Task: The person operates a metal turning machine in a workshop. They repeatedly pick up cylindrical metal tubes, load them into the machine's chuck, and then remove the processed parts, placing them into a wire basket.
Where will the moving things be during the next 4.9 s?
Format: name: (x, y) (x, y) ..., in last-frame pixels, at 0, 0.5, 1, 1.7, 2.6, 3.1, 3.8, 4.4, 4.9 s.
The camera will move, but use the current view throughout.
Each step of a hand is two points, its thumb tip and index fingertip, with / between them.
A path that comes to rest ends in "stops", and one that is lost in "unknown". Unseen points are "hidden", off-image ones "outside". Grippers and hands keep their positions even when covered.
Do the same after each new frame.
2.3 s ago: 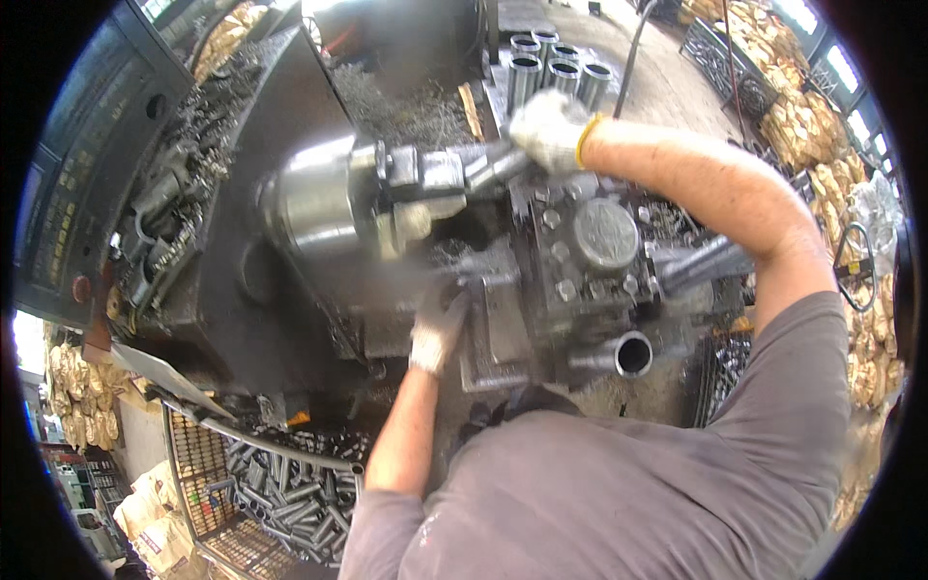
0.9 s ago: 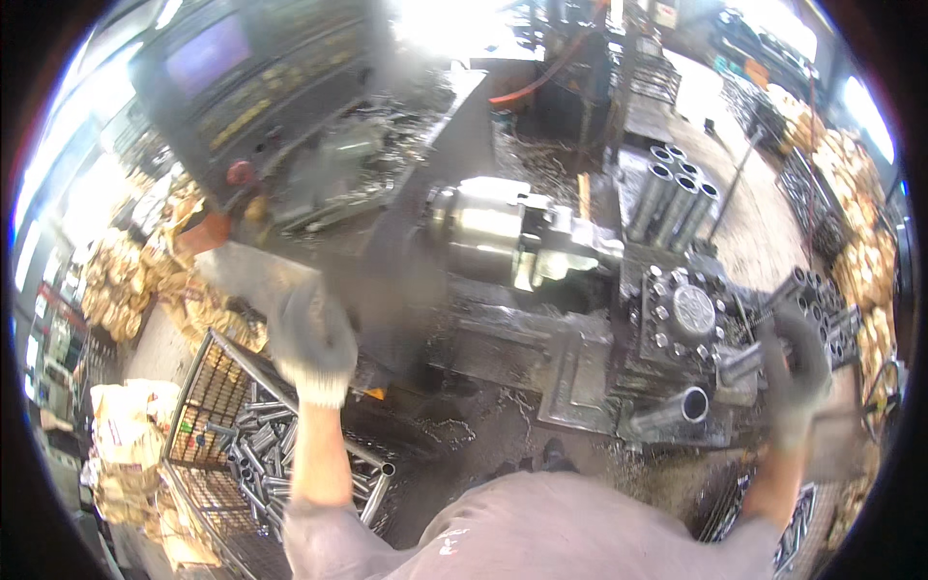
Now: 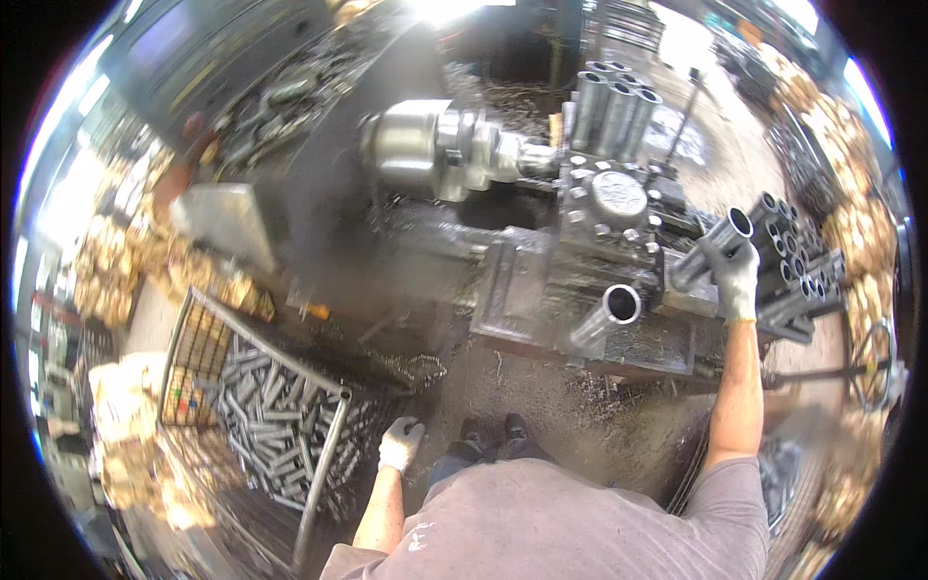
steel tube: (710, 249) (337, 365) outside outside outside stops
left hand: (418, 425)/(413, 420) (441, 556)/(444, 554) outside/(541, 576) outside outside outside outside outside outside
right hand: (702, 241)/(715, 237) (323, 411)/(291, 365) outside outside outside outside outside outside outside

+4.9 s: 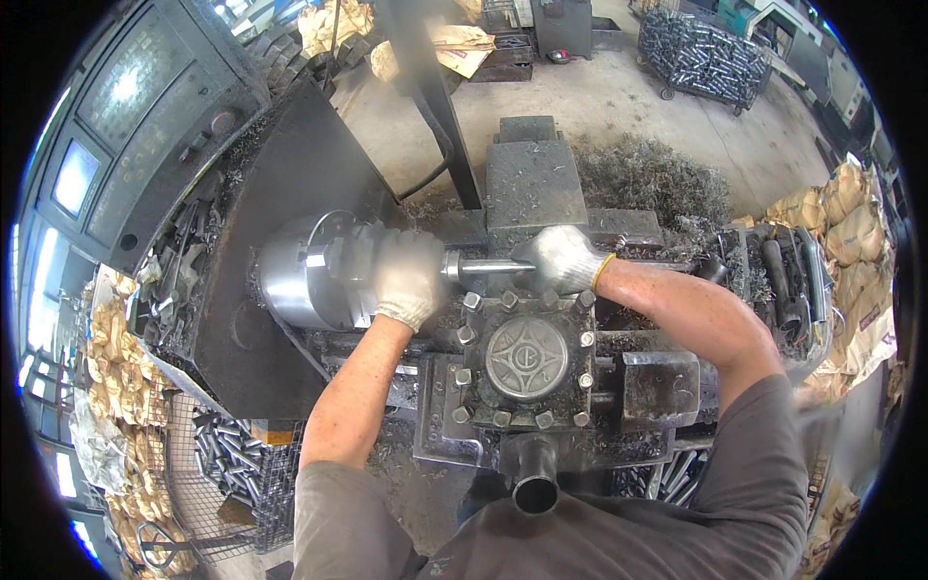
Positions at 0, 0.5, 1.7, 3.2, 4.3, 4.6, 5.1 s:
steel tube: (428, 264) (428, 264) (428, 264) (430, 260) (341, 460) (439, 443) (609, 547)
long metal gauge rod: (539, 265) (541, 262) (706, 317) hidden hidden hidden hidden
split metal sleeve half: hidden hidden hidden hidden (358, 419) (438, 420) (382, 433)
split metal sleeve half: hidden hidden hidden hidden (347, 417) (477, 443) (458, 435)
left hand: (439, 278)/(434, 253) (436, 272)/(434, 250) (277, 457)/(274, 450) (323, 288)/(292, 255) (400, 426)/(411, 386) (456, 417)/(473, 407) (395, 429)/(391, 399)
right hand: (526, 284)/(530, 269) (522, 278)/(525, 265) (700, 310)/(709, 294) (466, 290)/(469, 268) (449, 446)/(435, 389) (462, 466)/(471, 433) (591, 573)/(606, 567)

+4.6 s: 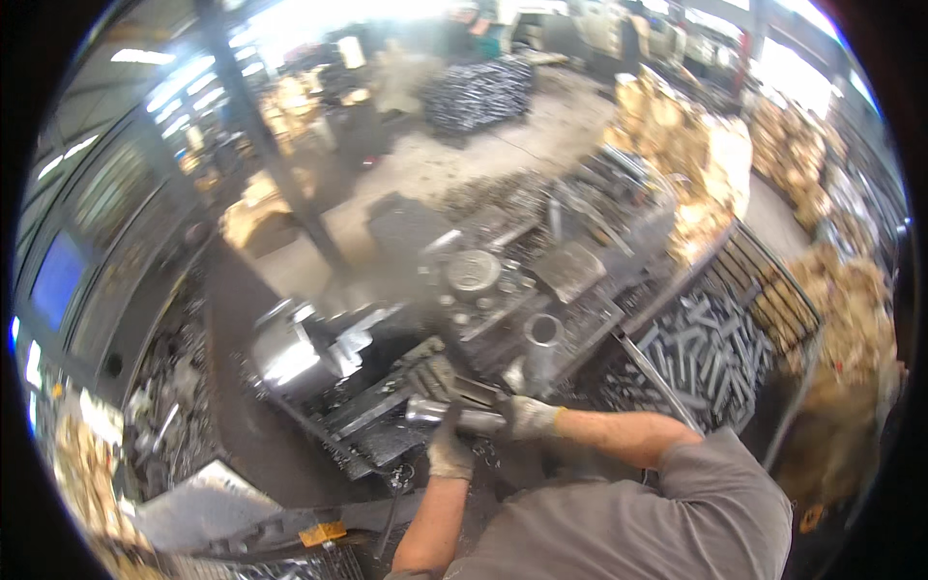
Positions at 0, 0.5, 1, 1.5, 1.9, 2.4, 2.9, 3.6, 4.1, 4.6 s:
steel tube: (541, 348) (541, 348) (531, 353) (425, 455) (417, 394) (382, 286) (378, 301) stops
steel tube: (455, 416) (633, 399) hidden hidden hidden hidden hidden hidden hidden hidden
split metal sleeve half: (442, 423) (411, 466) (466, 458) (413, 462) (412, 407) hidden hidden hidden hidden hidden
split metal sleeve half: (478, 391) (462, 398) (462, 398) (446, 399) (418, 387) hidden hidden hidden hidden hidden
left hand: (452, 403)/(458, 398) (418, 452)/(397, 434) (429, 432)/(465, 423) (386, 426)/(404, 418) (392, 388)/(415, 378) (387, 406)/(371, 396) (341, 571)/(351, 559) (330, 571)/(331, 571) (192, 302)/(149, 286) (382, 485)/(357, 470)
right hand: (487, 435)/(471, 408) (659, 427)/(665, 418) (525, 370)/(528, 334) (457, 409)/(456, 393) (424, 426)/(424, 401) (415, 270)/(400, 264) (410, 305)/(408, 287) (378, 282)/(369, 263) (500, 419)/(484, 407) (491, 451)/(478, 450)

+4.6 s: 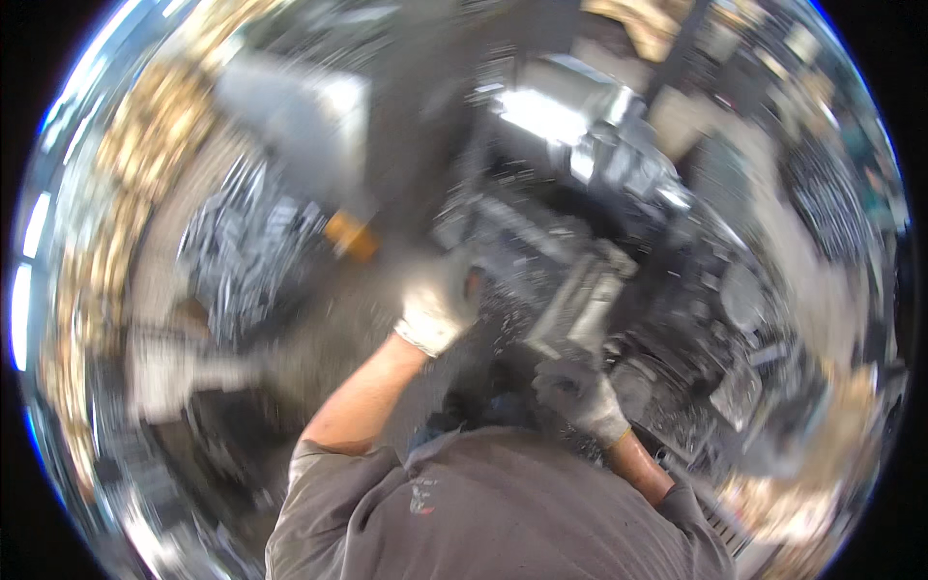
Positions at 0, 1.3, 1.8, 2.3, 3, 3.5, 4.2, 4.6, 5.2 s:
left hand: (467, 277)/(475, 243) outside outside outside outside outside outside outside outside
right hand: (546, 386)/(543, 370) outside outside outside outside outside outside outside outside

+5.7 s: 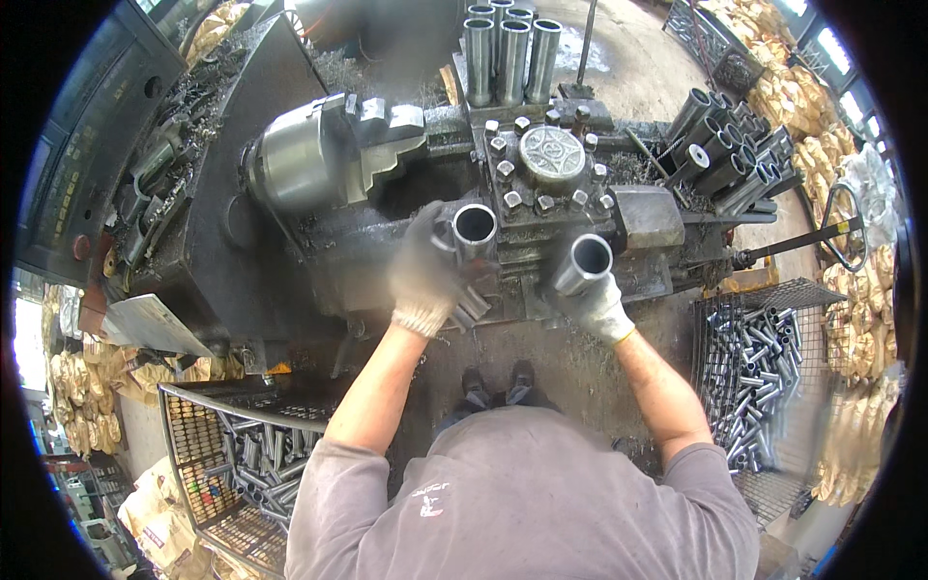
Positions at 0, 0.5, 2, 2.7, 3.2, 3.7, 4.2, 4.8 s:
steel tube: (474, 244) (383, 238) (401, 282) (435, 140) (416, 124) (440, 125) stops
split metal sleeve half: (467, 306) (368, 263) (415, 296) hidden hidden hidden hidden hidden
left hand: (480, 259)/(436, 205) (330, 225)/(362, 209) (389, 262)/(424, 232) (309, 391)/(319, 386) (263, 395)/(278, 397) (259, 399)/(268, 400) (139, 194)/(106, 170) (406, 399)/(401, 394)
right hand: (552, 292)/(563, 268) (507, 428)/(523, 402) (423, 340)/(424, 274) (457, 167)/(457, 143) (433, 153)/(436, 146) (453, 112)/(450, 79) (662, 241)/(661, 217) (608, 299)/(609, 258)

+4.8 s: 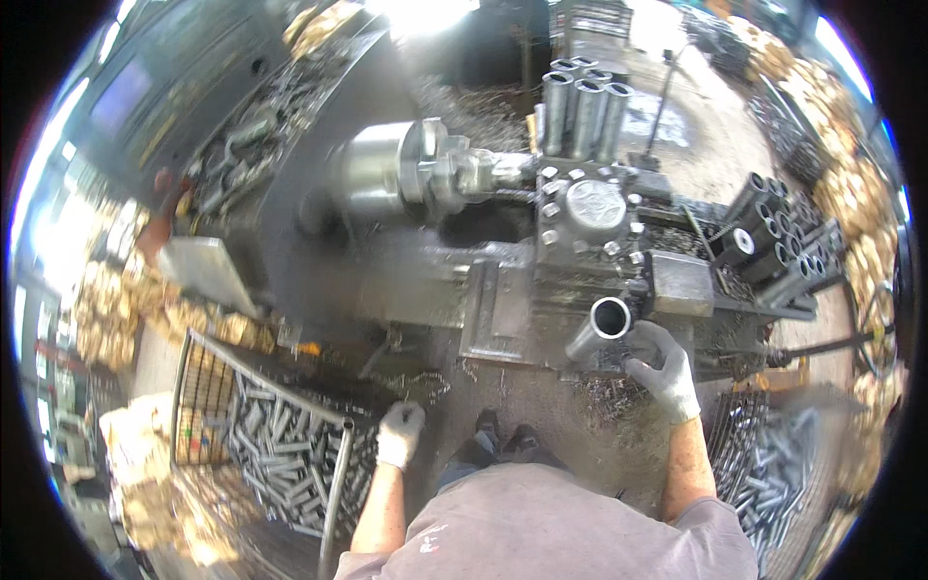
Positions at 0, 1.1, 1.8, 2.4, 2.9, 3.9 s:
steel tube: (599, 328) outside outside stops
left hand: (418, 411)/(415, 406) outside outside outside outside unknown
right hand: (628, 364)/(639, 325) outside outside outside outside outside

